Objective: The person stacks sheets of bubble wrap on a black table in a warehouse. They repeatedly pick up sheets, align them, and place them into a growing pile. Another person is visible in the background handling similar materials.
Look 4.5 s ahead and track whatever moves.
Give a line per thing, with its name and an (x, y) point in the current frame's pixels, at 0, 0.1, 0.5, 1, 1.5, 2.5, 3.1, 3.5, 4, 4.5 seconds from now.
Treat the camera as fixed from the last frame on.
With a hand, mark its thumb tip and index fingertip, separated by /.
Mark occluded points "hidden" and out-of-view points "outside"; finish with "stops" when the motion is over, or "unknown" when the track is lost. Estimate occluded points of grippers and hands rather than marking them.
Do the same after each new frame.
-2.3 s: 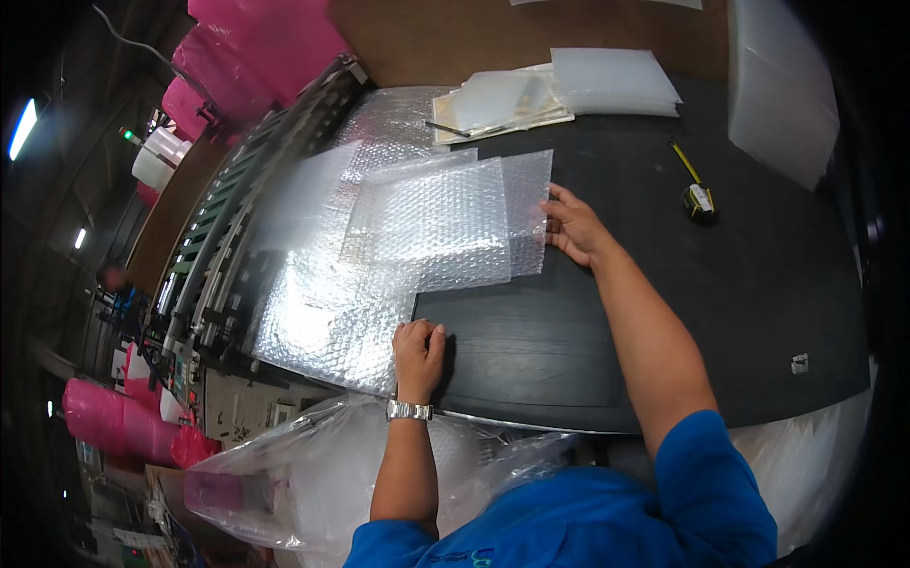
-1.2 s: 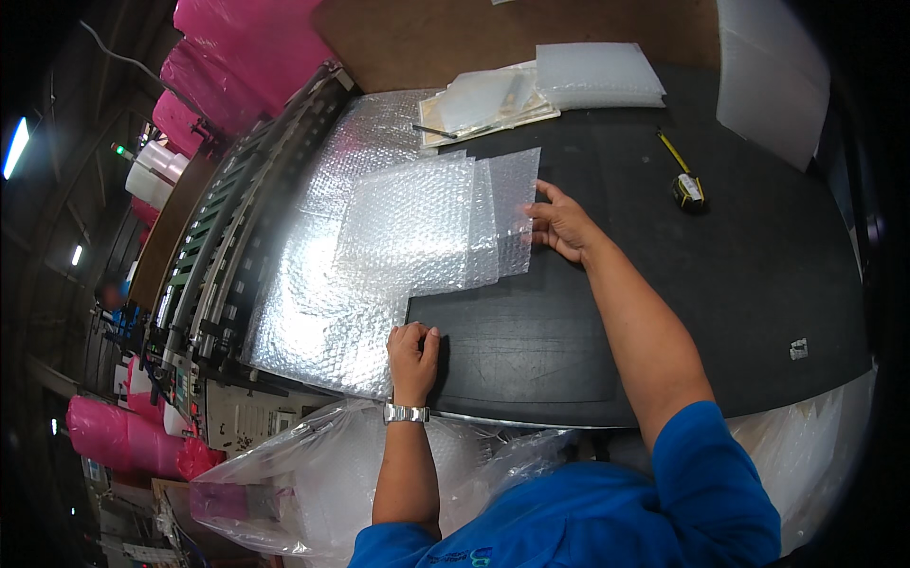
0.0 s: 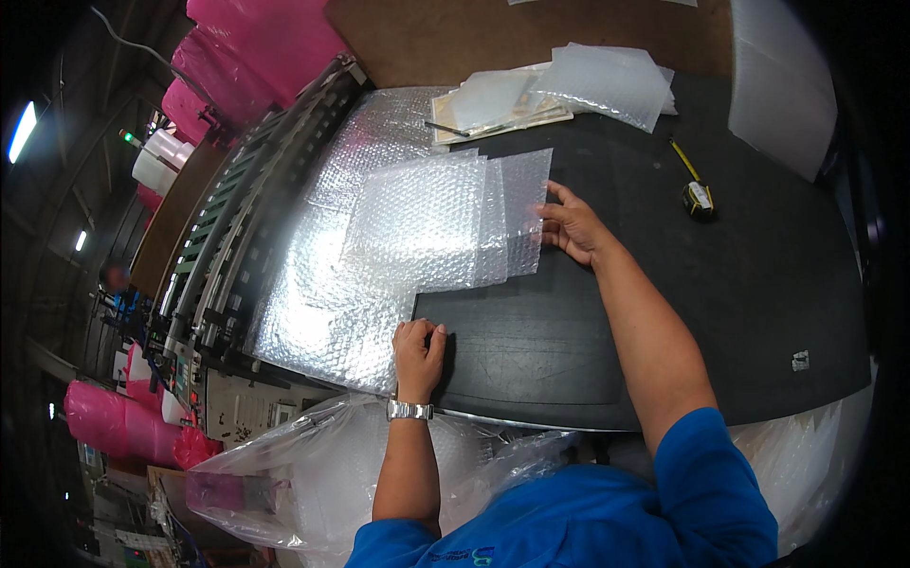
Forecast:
stack of bubble wrap sheets: (445, 222) (445, 221) (446, 221) (441, 219) (456, 223) (578, 252) (626, 286) (611, 321) (590, 259) (421, 182)
left hand: (441, 327)/(434, 334) (441, 327)/(435, 334) (442, 328)/(435, 335) (414, 331)/(406, 326) (391, 221)/(352, 221) (458, 335)/(459, 288) (503, 336)/(450, 289) (532, 353)/(494, 289) (548, 350)/(518, 308) (426, 287)/(368, 284)
right hand: (538, 208)/(542, 187) (538, 208)/(542, 187) (538, 207)/(542, 186) (537, 202)/(539, 184) (533, 193)/(544, 188) (675, 318)/(707, 229) (697, 364)/(722, 298) (667, 369)/(670, 310) (657, 307)/(681, 225) (634, 332)/(641, 282)

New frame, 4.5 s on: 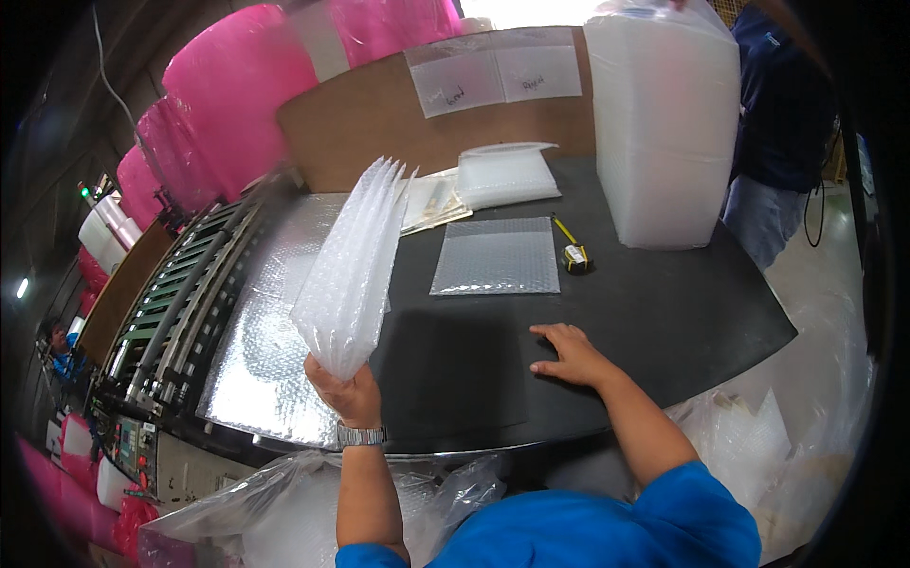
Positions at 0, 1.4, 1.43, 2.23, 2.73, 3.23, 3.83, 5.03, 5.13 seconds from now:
stack of bubble wrap sheets: (353, 267) (298, 298) (299, 296) (482, 321) (679, 346) (740, 471) hidden hidden hidden
left hand: (359, 347)/(313, 347) (282, 361)/(305, 341) (282, 361)/(305, 341) (388, 403)/(410, 377) (467, 396)/(470, 412) outside/(524, 567) (572, 562)/(566, 553) outside outside
right hand: (535, 369)/(535, 331) (539, 376)/(536, 348) (540, 376)/(536, 348) (557, 368)/(554, 319) (776, 383)/(775, 359) (758, 496)/(759, 510) (661, 565)/outside (615, 309)/(614, 301) (617, 313)/(615, 305)

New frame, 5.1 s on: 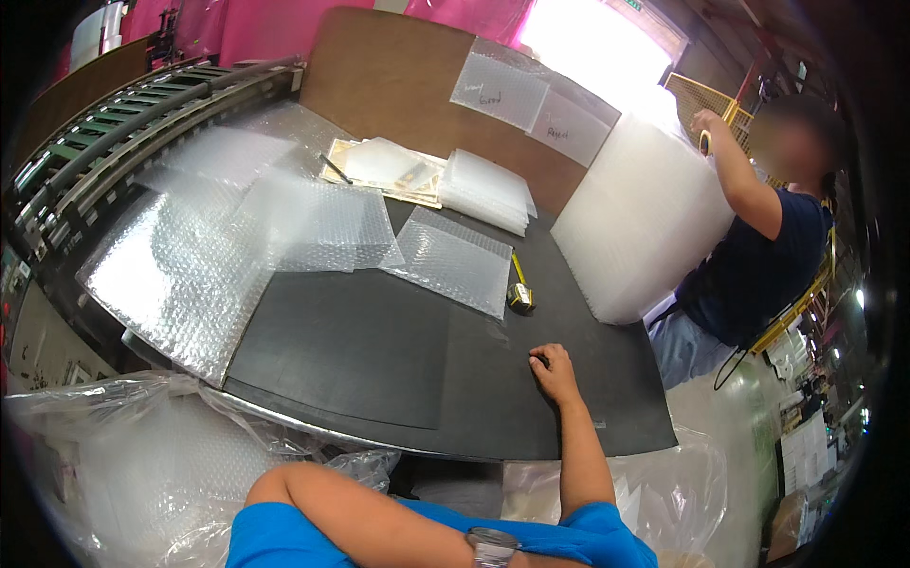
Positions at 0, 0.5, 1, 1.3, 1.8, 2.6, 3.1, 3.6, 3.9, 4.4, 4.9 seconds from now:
right hand: (532, 361)/(533, 353) (533, 362)/(534, 354) (533, 362)/(534, 354) (533, 362)/(534, 354) (534, 362)/(535, 354) (534, 363)/(535, 354) (534, 363)/(535, 354) (536, 363)/(537, 354) (535, 363)/(536, 355) (535, 364)/(536, 356) (495, 330)/(499, 302)

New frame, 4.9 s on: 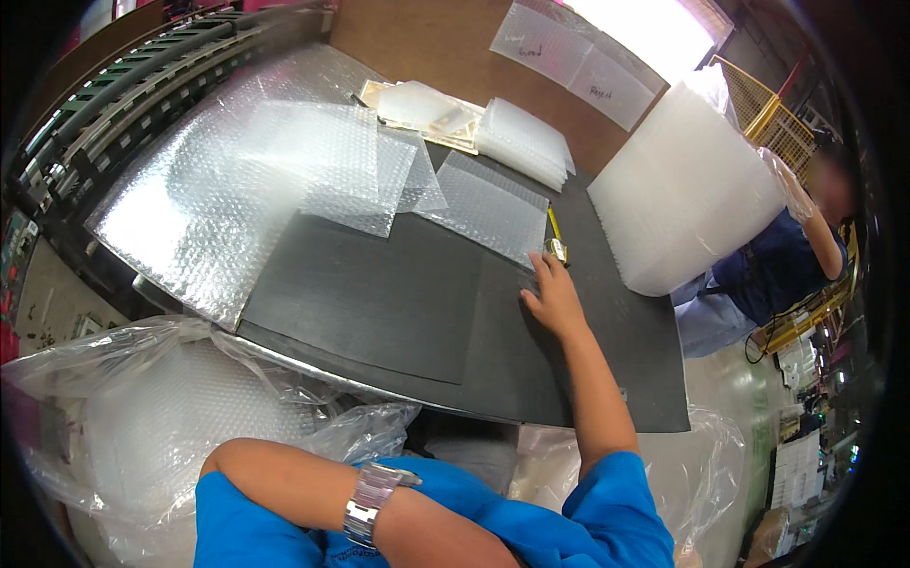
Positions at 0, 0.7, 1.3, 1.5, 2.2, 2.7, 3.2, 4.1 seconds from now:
stack of bubble wrap sheets: (334, 165) (334, 165) (334, 165) (334, 165) (365, 185) (425, 218) (468, 275) (445, 311)
single bubble wrap sheet: (486, 207) (493, 214) (430, 244) (430, 244) (435, 245) hidden hidden hidden
yellow and black tape measure: (556, 251) (556, 251) (556, 251) (544, 248) (583, 290) stops
left hand: outside (443, 447)/(463, 440) (402, 357)/(416, 340) (391, 323)/(397, 287) (361, 222)/(356, 188) (387, 227)/(369, 197) (351, 228)/(345, 205) (386, 280)/(379, 251)
right hand: (532, 289)/(539, 260) (479, 253)/(483, 235) (452, 193)/(464, 173) (511, 240)/(534, 220) (474, 240)/(498, 212) (472, 205)/(473, 203) (535, 287)/(533, 262) (529, 240)/(548, 233)

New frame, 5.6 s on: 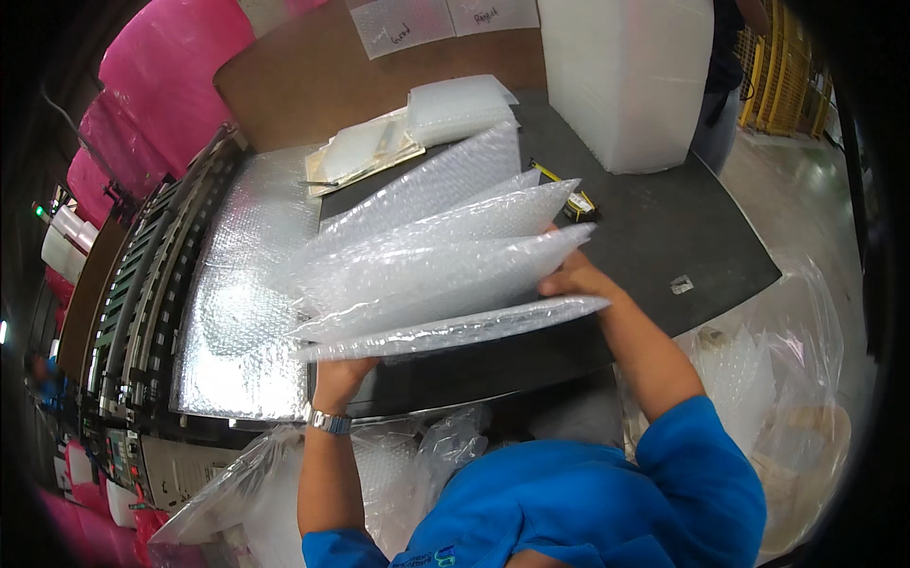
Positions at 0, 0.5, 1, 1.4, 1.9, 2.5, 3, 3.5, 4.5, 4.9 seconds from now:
stack of bubble wrap sheets: (441, 263) (433, 260) (438, 264) (442, 274) (430, 246) (375, 254) (260, 253) (215, 279) (166, 313) (160, 320)
left hand: (380, 346)/(363, 317) (373, 346)/(353, 325) (386, 352)/(369, 329) (371, 360)/(355, 330) (376, 325)/(315, 304) (360, 341)/(336, 315) (322, 343)/(273, 343) (268, 371)/(228, 384) (241, 380)/(205, 401) (236, 383)/(202, 403)
right hand: (542, 275)/(526, 220) (531, 294)/(522, 202) (536, 286)/(516, 218) (528, 299)/(512, 220) (517, 272)/(515, 218) (515, 242)/(519, 123) (456, 265)/(451, 223) (466, 293)/(459, 269) (468, 293)/(460, 271) unknown

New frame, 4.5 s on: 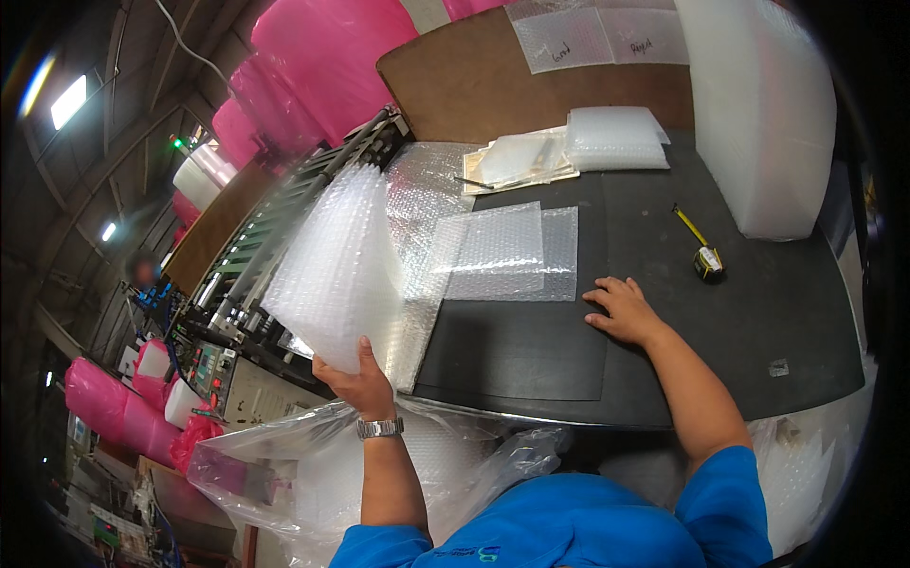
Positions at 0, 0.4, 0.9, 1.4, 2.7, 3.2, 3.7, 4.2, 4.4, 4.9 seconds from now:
stack of bubble wrap sheets: (334, 267) (326, 271) (352, 292) (356, 280) (772, 448) (772, 448) (772, 448) (772, 448) (772, 448) hidden
single bubble wrap sheet: hidden hidden hidden hidden (435, 247) (435, 247) (435, 247) (462, 248) (481, 232) (183, 389)
left hand: (363, 339)/(321, 346) (357, 340)/(317, 347) (332, 350)/(354, 333) (335, 346)/(361, 324) (595, 434)/(602, 421) (628, 490)/(634, 482) (589, 360)/(595, 343) (523, 289)/(523, 282) (449, 278)/(450, 278) (197, 454)/(187, 441)

